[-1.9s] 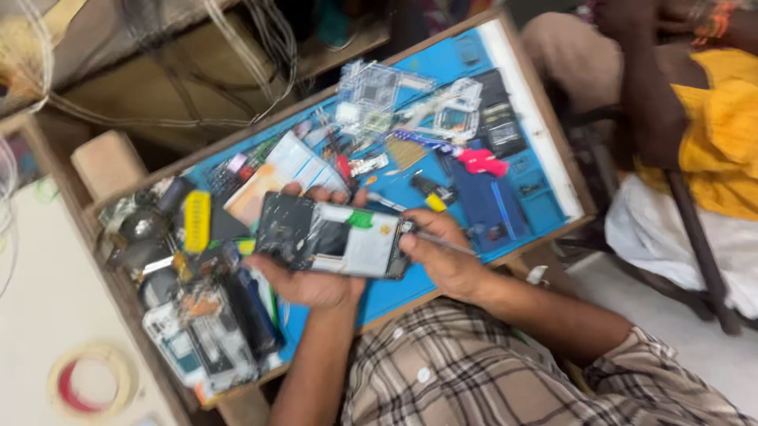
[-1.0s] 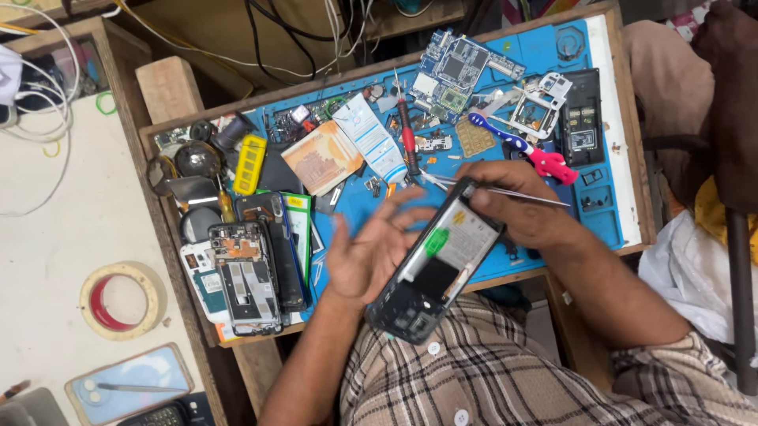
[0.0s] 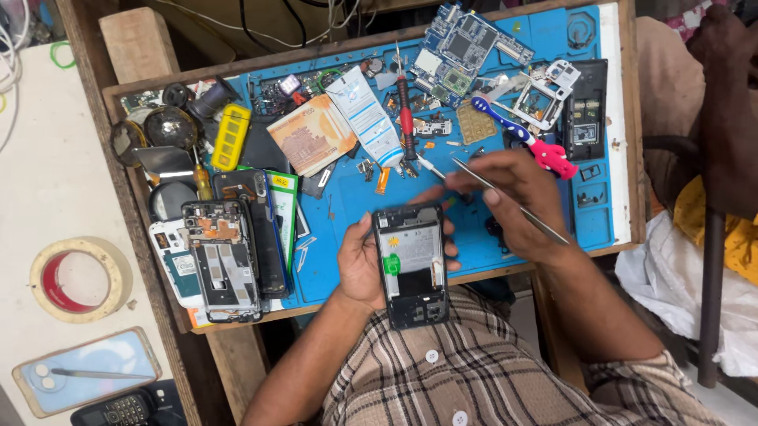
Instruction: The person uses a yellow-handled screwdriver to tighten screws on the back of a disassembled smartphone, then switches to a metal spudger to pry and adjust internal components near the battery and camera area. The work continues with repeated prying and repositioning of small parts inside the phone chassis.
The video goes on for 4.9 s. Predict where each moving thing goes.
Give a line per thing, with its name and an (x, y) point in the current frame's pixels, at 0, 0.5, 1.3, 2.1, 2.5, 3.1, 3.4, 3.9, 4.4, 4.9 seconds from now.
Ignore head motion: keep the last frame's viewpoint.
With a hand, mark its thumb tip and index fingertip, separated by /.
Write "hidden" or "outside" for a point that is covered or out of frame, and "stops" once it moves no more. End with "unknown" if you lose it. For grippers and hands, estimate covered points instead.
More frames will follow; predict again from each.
long thin metal tweezers / pry tool: (510, 202) (497, 229) (482, 234) (496, 234) (483, 251) (477, 230) (469, 225) (492, 220) (484, 230) (463, 231)
left hand: (363, 210)/(436, 198) (354, 208)/(435, 201) (349, 216)/(432, 213) (346, 218)/(430, 211) (349, 218)/(426, 211) (347, 221)/(429, 222) (350, 220)/(428, 220) (344, 218)/(429, 216) (353, 219)/(436, 226) (358, 219)/(429, 220)
right hand: (482, 197)/(472, 170) (449, 218)/(451, 211) (440, 219)/(451, 216) (451, 220)/(461, 217) (438, 229)/(453, 226) (424, 226)/(438, 220) (417, 225)/(432, 220) (438, 223)/(448, 213) (426, 229)/(441, 219) (405, 231)/(420, 224)

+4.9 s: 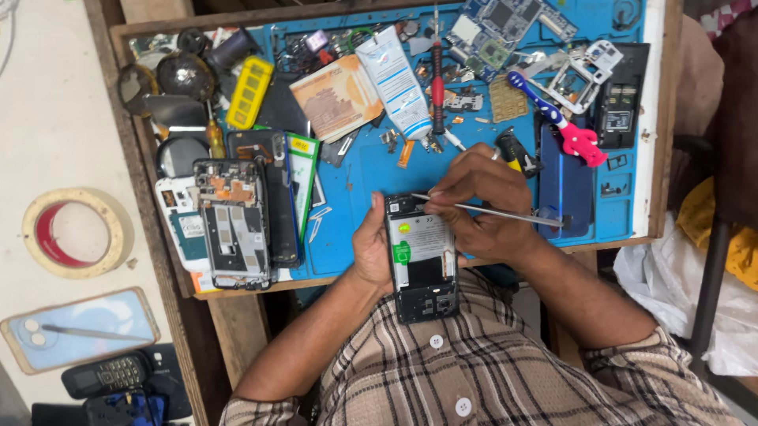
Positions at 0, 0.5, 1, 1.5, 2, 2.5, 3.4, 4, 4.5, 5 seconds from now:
opened black smartphone with exposed battery and green sticker: (422, 258) (420, 261) (422, 251) (412, 249) (386, 229) (385, 230) (389, 220) (392, 220) (405, 235) (405, 244)
long thin metal tweezers / pry tool: (487, 209) (479, 204) (509, 180) (535, 133) (499, 176) (468, 213) (513, 181) (481, 218) (470, 218) (468, 206)
left hand: (367, 192)/(441, 199) (371, 188)/(447, 204) (365, 184)/(456, 187) (353, 186)/(449, 182) (303, 189)/(403, 149) (298, 182)/(403, 151) (297, 184)/(391, 145) (298, 185)/(389, 144) (322, 197)/(400, 168) (329, 205)/(400, 188)
right hand: (422, 206)/(438, 200) (424, 207)/(438, 199) (473, 164)/(470, 154) (512, 144)/(500, 133) (449, 210)/(433, 188) (489, 185)/(486, 165) (466, 181)/(452, 165) (435, 204)/(448, 197) (429, 198)/(438, 193) (422, 192)/(432, 190)

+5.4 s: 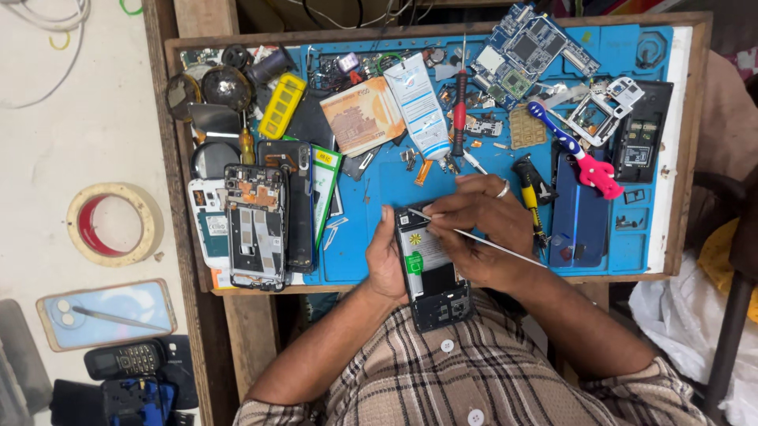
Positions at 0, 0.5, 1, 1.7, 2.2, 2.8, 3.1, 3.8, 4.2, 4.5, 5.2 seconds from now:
long thin metal tweezers / pry tool: (478, 238) (480, 218) (474, 241) (469, 244) (472, 247) (473, 255) (472, 256) (473, 257) (470, 251) (470, 258) (468, 262)
left hand: (381, 209)/(436, 210) (383, 201)/(455, 216) (390, 208)/(435, 212) (388, 209)/(436, 213) (388, 211)/(435, 214) (392, 211)/(436, 218) (391, 208)/(434, 216) (394, 208)/(438, 218) (397, 207)/(434, 213) (395, 205)/(432, 220) (392, 212)/(434, 218)
right hand: (434, 223)/(442, 221) (426, 221)/(436, 213) (426, 234)/(431, 229) (421, 223)/(431, 220) (421, 228)/(433, 223) (422, 230)/(432, 226) (427, 220)/(437, 223) (420, 236)/(434, 234) (423, 220)/(434, 222) (419, 238)/(432, 234) (425, 225)/(430, 224)

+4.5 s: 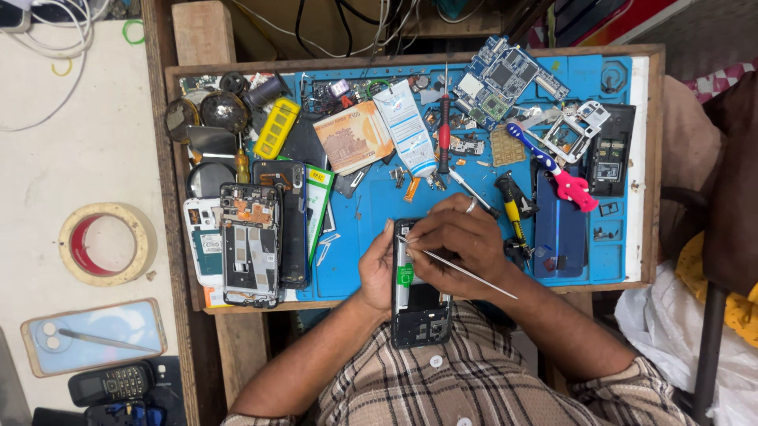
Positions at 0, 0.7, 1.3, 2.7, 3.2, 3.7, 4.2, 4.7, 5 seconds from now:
opened black smartphone with exposed battery and green sticker: (422, 283) (423, 287) (426, 285) (435, 294) (437, 302) (432, 283) (422, 278) stops
long thin metal tweezers / pry tool: (458, 267) (457, 272) (454, 232) (453, 230) (471, 263) (515, 223) (511, 207) (514, 229) (506, 240)
left hand: (386, 221)/(422, 234) (384, 227)/(424, 232) (387, 223)/(447, 235) (404, 231)/(461, 246) (414, 240)/(465, 264) (397, 221)/(464, 231) (382, 213)/(461, 227) (382, 218)/(458, 221) (376, 213)/(452, 223)
right hand: (410, 250)/(423, 246) (415, 238)/(419, 237) (415, 237)/(414, 219) (446, 246)/(448, 232) (448, 262)/(444, 240) (480, 213)/(474, 205) (468, 197)/(474, 190) (480, 214)/(482, 194) (465, 236)/(468, 226)

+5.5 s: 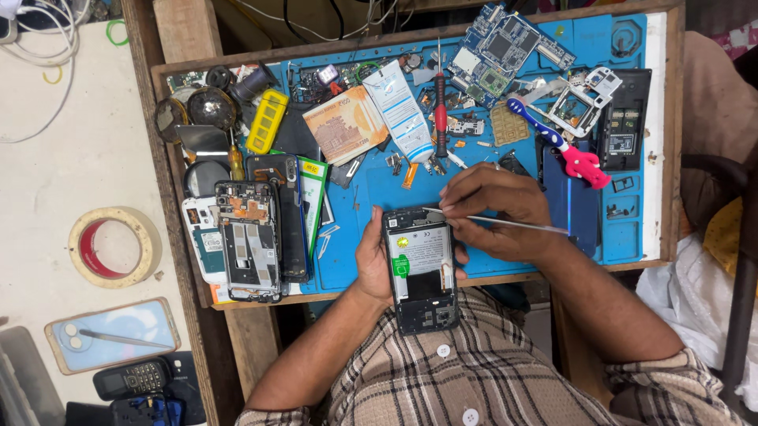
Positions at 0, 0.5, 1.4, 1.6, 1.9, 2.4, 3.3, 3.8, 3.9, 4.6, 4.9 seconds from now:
opened black smartphone with exposed battery and green sticker: (420, 269) (427, 272) (428, 273) (429, 272) (429, 278) (428, 272) (417, 233) hidden hidden hidden (434, 233)
long thin metal tweezers / pry tool: (495, 220) (488, 223) (488, 229) (477, 223) (452, 237) (442, 240) (433, 247) hidden hidden hidden (504, 201)
left hand: (372, 207)/(451, 223) (379, 206)/(456, 229) (380, 207)/(451, 230) (381, 211)/(449, 222) (385, 216)/(453, 223) (397, 208)/(451, 213) (395, 178)/(428, 167) (430, 124)/(456, 126) (430, 114)/(457, 118) (439, 89)/(464, 101) (414, 145)/(444, 154)
right hand: (449, 225)/(453, 214) (441, 228)/(445, 220) (433, 228)/(438, 220) (435, 210)/(428, 202) (427, 227)/(416, 217) (427, 240)/(419, 217) (417, 247)/(415, 227) (412, 189)/(414, 183) (414, 174)/(416, 167) (433, 177)/(446, 166) (472, 186)/(475, 157)

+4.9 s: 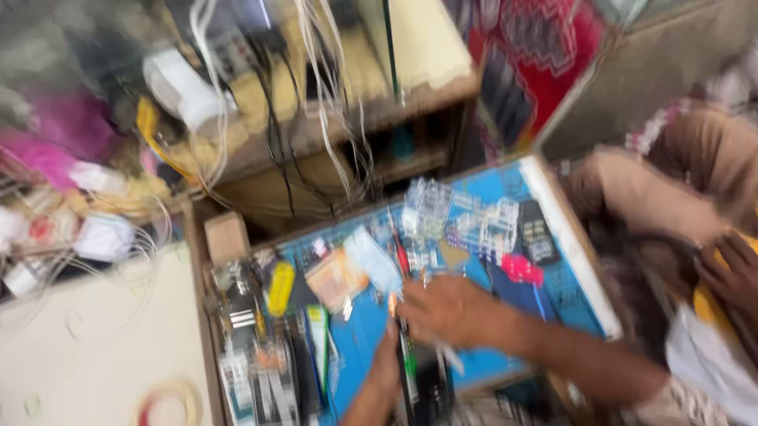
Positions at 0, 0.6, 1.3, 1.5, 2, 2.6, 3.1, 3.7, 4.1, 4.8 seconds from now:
long thin metal tweezers / pry tool: (434, 335) (445, 318) (423, 356) (427, 355) (427, 361) (418, 366) (420, 366) (409, 328) (397, 327) (410, 317)
left hand: (388, 305)/(415, 305) (363, 327)/(422, 315) (371, 341)/(415, 321) (373, 344)/(416, 322) (367, 350)/(414, 334) (367, 351)/(406, 333) (365, 349)/(411, 335) (374, 341)/(423, 338) (385, 338)/(427, 325) (383, 335)/(433, 346)
right hand: (411, 329)/(403, 310) (422, 320)/(422, 303) (395, 351)/(404, 345) (397, 354)/(405, 346) (400, 345)/(409, 344) (393, 354)/(401, 352) (394, 354)/(395, 350) (397, 338)/(387, 327) (399, 334)/(388, 324) (409, 344)/(398, 321)

